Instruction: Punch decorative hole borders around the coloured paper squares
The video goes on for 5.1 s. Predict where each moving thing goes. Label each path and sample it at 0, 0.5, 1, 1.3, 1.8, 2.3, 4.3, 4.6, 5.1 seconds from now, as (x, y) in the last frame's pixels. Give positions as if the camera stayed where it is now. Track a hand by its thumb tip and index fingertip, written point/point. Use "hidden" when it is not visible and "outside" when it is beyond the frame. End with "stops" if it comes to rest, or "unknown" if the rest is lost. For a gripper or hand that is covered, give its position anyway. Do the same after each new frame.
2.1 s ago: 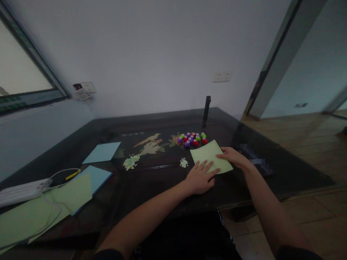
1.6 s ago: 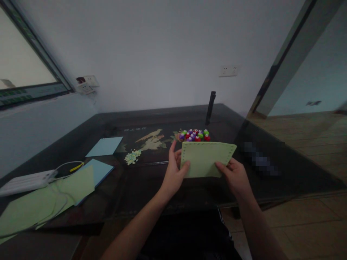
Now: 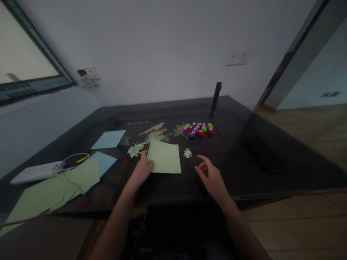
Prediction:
bunch of colourful mini craft punches: (197, 130) (197, 130) (197, 130) (197, 130) (197, 130) (197, 130) (172, 134) (167, 137) (169, 134)
right hand: (196, 167)/(196, 157) (180, 178)/(175, 171) (180, 174)/(176, 166) (180, 174)/(176, 167) (179, 181)/(176, 172) (180, 182)/(176, 170) (173, 129)/(172, 128) (169, 132)/(168, 130) (168, 138)/(168, 129)

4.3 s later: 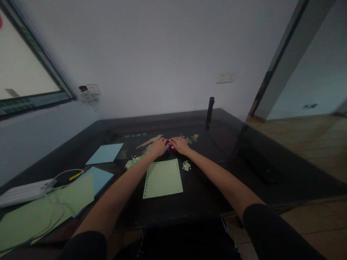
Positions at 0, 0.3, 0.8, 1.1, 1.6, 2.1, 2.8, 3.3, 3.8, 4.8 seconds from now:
bunch of colourful mini craft punches: (170, 146) (165, 149) (167, 147) (166, 148) (166, 148) (166, 148) (165, 148) (161, 149) stops
right hand: (171, 141)/(170, 140) (167, 145)/(166, 142) (166, 150)/(167, 141) (165, 151)/(164, 143) (166, 156)/(166, 141) (176, 153)/(173, 141) (176, 152)/(173, 146) (188, 204)/(196, 202) (188, 197)/(194, 197) (187, 195)/(195, 196)

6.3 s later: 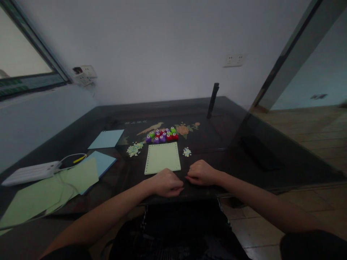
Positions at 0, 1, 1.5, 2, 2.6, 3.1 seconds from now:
left hand: (181, 189)/(175, 190) (155, 150)/(154, 144) (156, 157)/(154, 144) (157, 157)/(154, 144) (156, 157)/(153, 144) (155, 147)/(152, 137)
right hand: (187, 178)/(194, 179) (171, 148)/(172, 144) (170, 154)/(171, 142) (172, 149)/(171, 143) (174, 142)/(173, 143) (175, 138)/(175, 138)

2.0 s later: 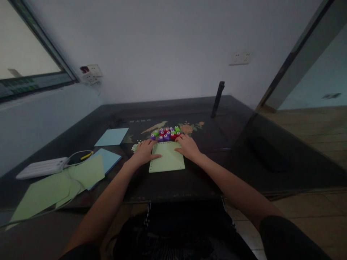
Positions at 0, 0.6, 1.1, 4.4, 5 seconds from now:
light green paper square with punched border: (167, 155) (167, 155) (166, 152) (152, 131) (169, 123)
lime green mini craft punch: (177, 129) (177, 129) (177, 129) hidden (199, 130)
left hand: (161, 155)/(158, 143) (160, 155)/(158, 143) (160, 145)/(156, 136) (154, 140)/(152, 136) (173, 138)/(173, 136)
right hand: (176, 148)/(176, 141) (178, 141)/(177, 141) (180, 137)/(179, 136) unknown

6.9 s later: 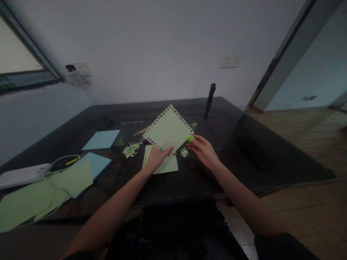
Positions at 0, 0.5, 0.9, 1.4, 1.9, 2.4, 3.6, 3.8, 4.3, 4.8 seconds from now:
light green paper square with punched border: (169, 130) (172, 132) (173, 133) (173, 133) (174, 134) (174, 134) (176, 136) (176, 136) (175, 137) (172, 134)

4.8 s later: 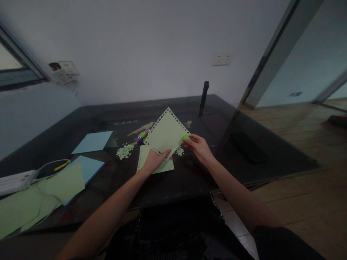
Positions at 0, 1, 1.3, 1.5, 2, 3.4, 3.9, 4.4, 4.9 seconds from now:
light green paper square with punched border: (166, 134) (161, 128) (162, 128) (162, 128) (161, 128) (157, 127) (163, 130) (171, 135) (177, 133)
lime green mini craft punch: (185, 137) (184, 142) (185, 141) (186, 142) (186, 139) (196, 129) (194, 129) hidden hidden
left hand: (170, 149)/(170, 143) (165, 146)/(164, 140) (165, 146)/(165, 142) (166, 147)/(166, 144) (164, 145)/(164, 144) (163, 144)/(163, 148) (165, 145)/(164, 149) (161, 141)/(161, 140) (164, 141)/(162, 136)
right hand: (185, 139)/(186, 138) (186, 137)/(182, 143) (188, 136)/(181, 143) (188, 136)/(181, 144) (188, 136)/(185, 139) (194, 129)/(195, 127) (192, 123)/(191, 124) (182, 130)/(182, 129) (187, 129)/(188, 129)

